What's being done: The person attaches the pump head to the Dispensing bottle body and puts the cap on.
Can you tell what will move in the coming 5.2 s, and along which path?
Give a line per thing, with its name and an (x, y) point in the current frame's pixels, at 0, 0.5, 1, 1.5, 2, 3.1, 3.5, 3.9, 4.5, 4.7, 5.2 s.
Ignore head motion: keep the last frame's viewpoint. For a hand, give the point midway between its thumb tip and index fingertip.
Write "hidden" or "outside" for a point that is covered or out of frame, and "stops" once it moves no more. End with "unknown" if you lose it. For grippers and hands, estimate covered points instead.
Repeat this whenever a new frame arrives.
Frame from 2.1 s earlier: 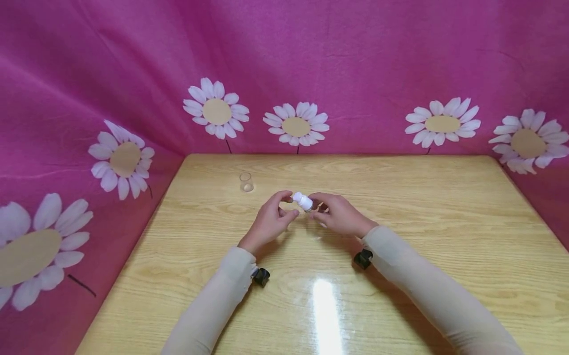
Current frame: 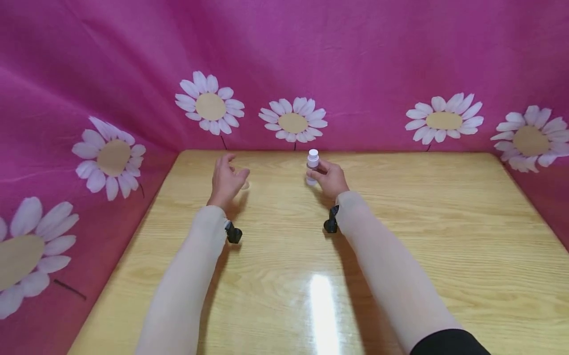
clear plastic cap: (244, 181) (241, 178) (244, 179) (247, 180) (260, 171) (280, 152) (299, 143) (306, 139) (311, 146) (311, 146) (313, 154)
left hand: (248, 163) (249, 179) (251, 181) (254, 178) (266, 170) (284, 147) (305, 140) (312, 141) (317, 147) (316, 149) (317, 154)

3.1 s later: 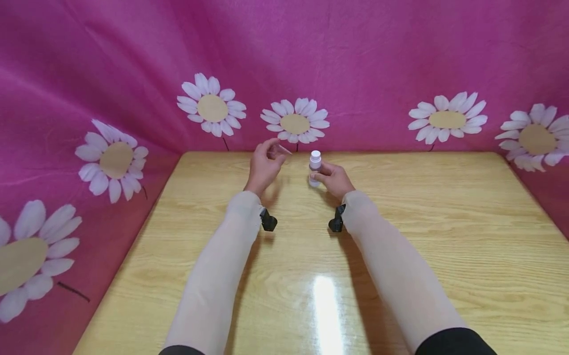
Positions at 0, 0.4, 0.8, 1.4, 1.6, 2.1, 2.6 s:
clear plastic cap: (282, 153) (301, 143) (308, 140) (313, 147) (313, 147) (315, 154) (317, 157)
left hand: (286, 148) (307, 141) (314, 142) (319, 147) (318, 150) (319, 154) (320, 156)

